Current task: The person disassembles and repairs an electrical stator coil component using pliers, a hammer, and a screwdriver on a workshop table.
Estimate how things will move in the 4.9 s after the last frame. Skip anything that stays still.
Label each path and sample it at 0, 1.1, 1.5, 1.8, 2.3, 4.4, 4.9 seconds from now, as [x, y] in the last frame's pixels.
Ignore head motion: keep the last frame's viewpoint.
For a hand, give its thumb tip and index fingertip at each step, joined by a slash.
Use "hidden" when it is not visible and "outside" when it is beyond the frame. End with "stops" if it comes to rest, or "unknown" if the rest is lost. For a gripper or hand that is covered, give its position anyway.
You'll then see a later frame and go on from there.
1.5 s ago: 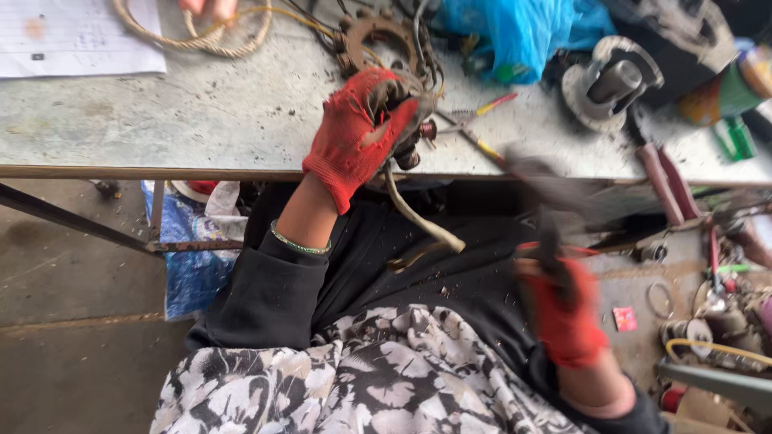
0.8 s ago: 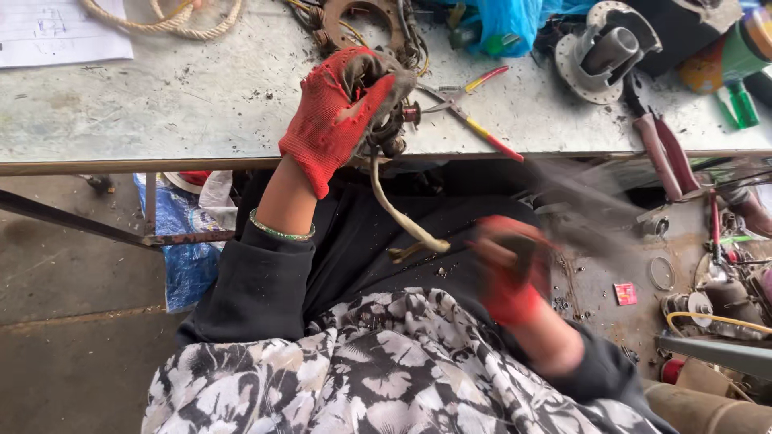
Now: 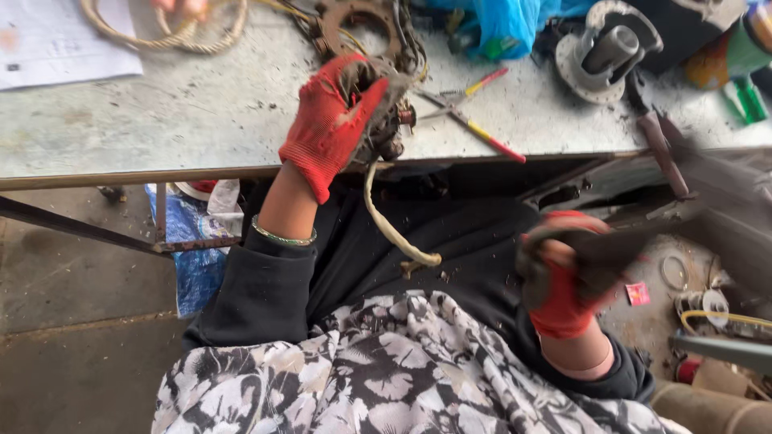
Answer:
stator coil assembly with beige cable: [379, 111] [393, 117] [396, 119] [391, 128] stops
claw hammer with dark handle: [657, 235] [547, 139] [576, 126] [579, 151] stops
left hand: [381, 88]/[372, 77] [376, 87]/[372, 83] [373, 86]/[360, 64] [326, 78]/[279, 35] [527, 361]/[571, 355] [584, 429]/[637, 421] [405, 255]/[423, 204]
right hand: [534, 246]/[526, 243] [544, 191]/[559, 168] [589, 149]/[600, 123] outside/[766, 141] outside unknown

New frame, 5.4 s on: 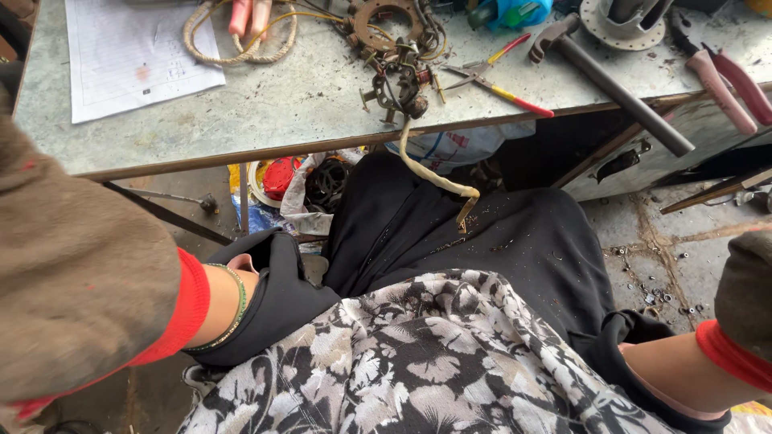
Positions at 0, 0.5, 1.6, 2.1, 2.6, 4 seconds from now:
stator coil assembly with beige cable: [399, 84] [399, 84] [384, 82] [375, 76] [384, 88] [381, 78]
left hand: [253, 103]/[226, 56] [236, 75]/[211, 39] [387, 98]/[370, 44] [388, 91]/[354, 30] [393, 101]/[362, 50] [387, 96]/[367, 49]
right hand: outside outside [525, 116]/[525, 85] [461, 61]/[447, 45] [427, 11]/[421, 7] outside

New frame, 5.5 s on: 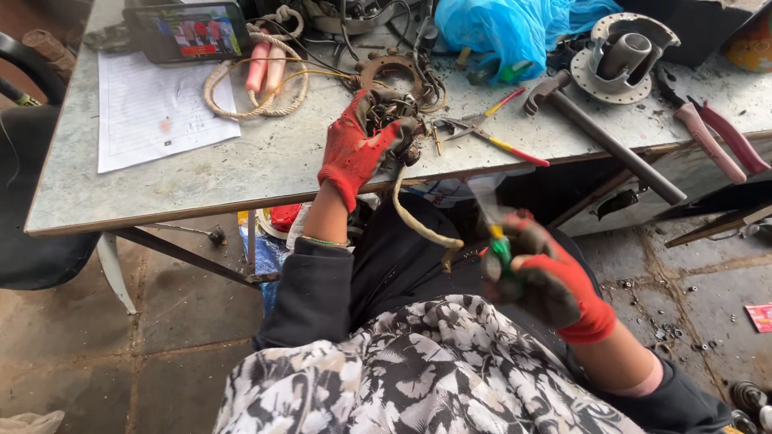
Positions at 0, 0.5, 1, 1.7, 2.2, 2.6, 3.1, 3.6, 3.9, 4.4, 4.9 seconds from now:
stator coil assembly with beige cable: [391, 124] [398, 121] stops
green-handled screwdriver: [498, 241] [460, 196] [454, 188] [451, 194] [456, 191] [457, 197] [456, 180] [462, 171] [462, 165] [445, 188] [458, 168]
left hand: [400, 123]/[385, 98] [406, 119]/[395, 91] [409, 117]/[400, 90] [412, 118]/[403, 90] [412, 120]/[400, 90] [416, 117]/[398, 90] [413, 112]/[395, 83] [413, 113]/[399, 86] [413, 112]/[396, 87] [413, 110]/[401, 91] [411, 113]/[395, 92]
right hand: [516, 262]/[490, 233] [467, 217]/[461, 197] [461, 209]/[457, 194] [464, 214]/[456, 198] [467, 206]/[459, 191] [463, 208]/[459, 191] [464, 199]/[455, 174] [475, 199]/[463, 168] [480, 197]/[465, 167] [461, 213]/[449, 192] [468, 207]/[458, 183]

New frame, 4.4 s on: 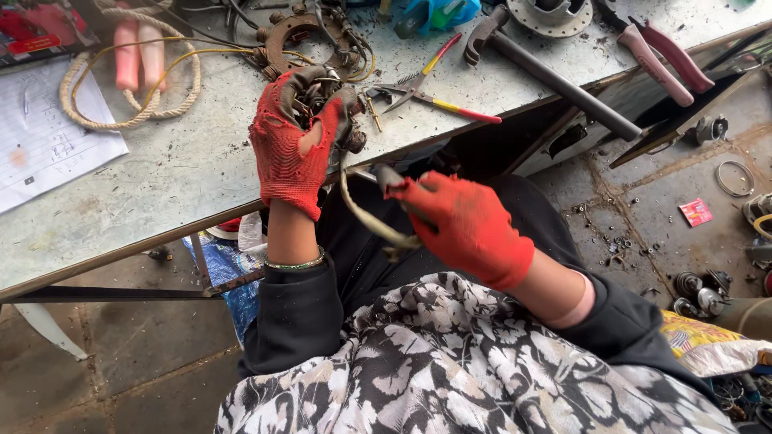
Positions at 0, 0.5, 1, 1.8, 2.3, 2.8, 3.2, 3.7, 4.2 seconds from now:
green-handled screwdriver: [388, 184] [400, 159] [396, 160] [405, 176] [409, 180] [394, 173] [391, 174] [413, 171] [418, 161]
right hand: [412, 209]/[393, 189] [418, 200]/[403, 176] [419, 194]/[406, 171] [417, 196]/[406, 173] [424, 204]/[412, 182] [414, 205]/[399, 180] [412, 205]/[398, 181] [421, 183]/[405, 159] [425, 173]/[403, 151]

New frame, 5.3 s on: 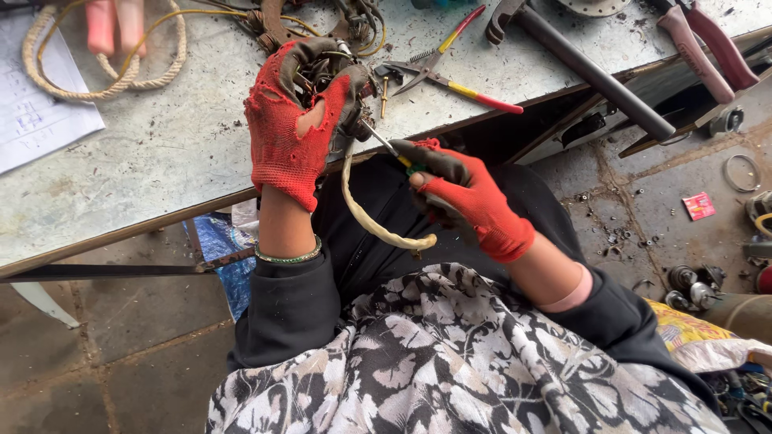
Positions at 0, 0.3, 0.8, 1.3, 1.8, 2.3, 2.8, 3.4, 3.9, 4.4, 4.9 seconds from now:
stator coil assembly with beige cable: [333, 87] [326, 87] [346, 91] [338, 92] [350, 95] [341, 88] [321, 107] [321, 107] [347, 94] [339, 85] [346, 85]
green-handled screwdriver: [408, 165] [402, 167] [404, 135] [368, 132] [401, 97] [462, 126] [465, 163] [465, 141] [415, 134] [376, 124] [409, 80]
left hand: [345, 77]/[321, 49] [335, 76]/[318, 51] [314, 63]/[308, 40] [318, 65]/[311, 47] [320, 61]/[316, 44] [326, 60]/[300, 17] [445, 206]/[457, 161] [289, 88]/[223, 34] [337, 88]/[295, 52] [338, 83]/[301, 59] [334, 81]/[307, 57]
right hand: [413, 181]/[396, 146] [410, 184]/[395, 148] [388, 148]/[393, 118] [373, 148]/[359, 117] [390, 110]/[389, 86] [466, 111]/[426, 73] [496, 184]/[427, 122] [442, 165]/[440, 124] [406, 158]/[406, 116] [373, 136]/[370, 107] [395, 98]/[392, 77]

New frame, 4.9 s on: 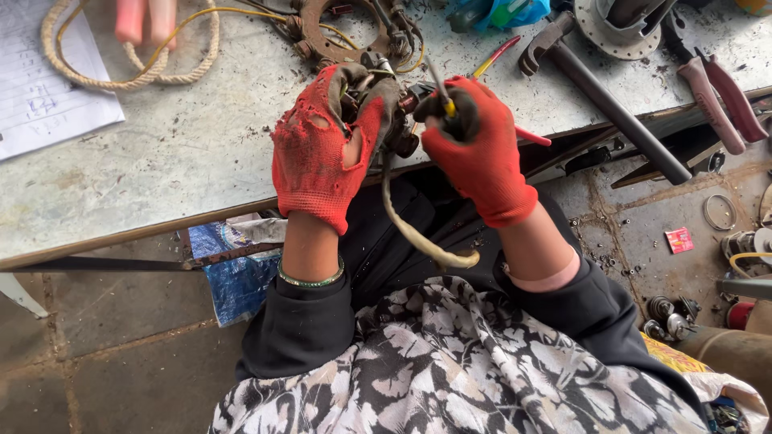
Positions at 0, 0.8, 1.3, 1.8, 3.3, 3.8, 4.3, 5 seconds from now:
stator coil assembly with beige cable: [386, 106] [384, 112] [386, 106] [400, 107] [377, 93] [238, 110] [403, 97] [427, 90]
green-handled screwdriver: [450, 108] [456, 141] [447, 138] [444, 131] [554, 60] [578, 39] [646, 29] [646, 29]
red and yellow handled pliers: [476, 77] [476, 77] [476, 77] [476, 77] [526, 43] [555, 31] [613, 18] [613, 18]
left hand: [377, 102]/[353, 75] [374, 113]/[353, 77] [401, 120]/[383, 74] [410, 122]/[398, 74] [367, 104]/[347, 52] [186, 70]/[187, 21] [397, 136]/[409, 86] [438, 124]/[434, 45]
right hand: [432, 124]/[433, 104] [468, 212]/[462, 187] [501, 213]/[473, 188] [505, 203]/[472, 173] [503, 101]/[497, 72] [545, 78]/[544, 52] [446, 213]/[436, 158] [604, 100]/[616, 48]

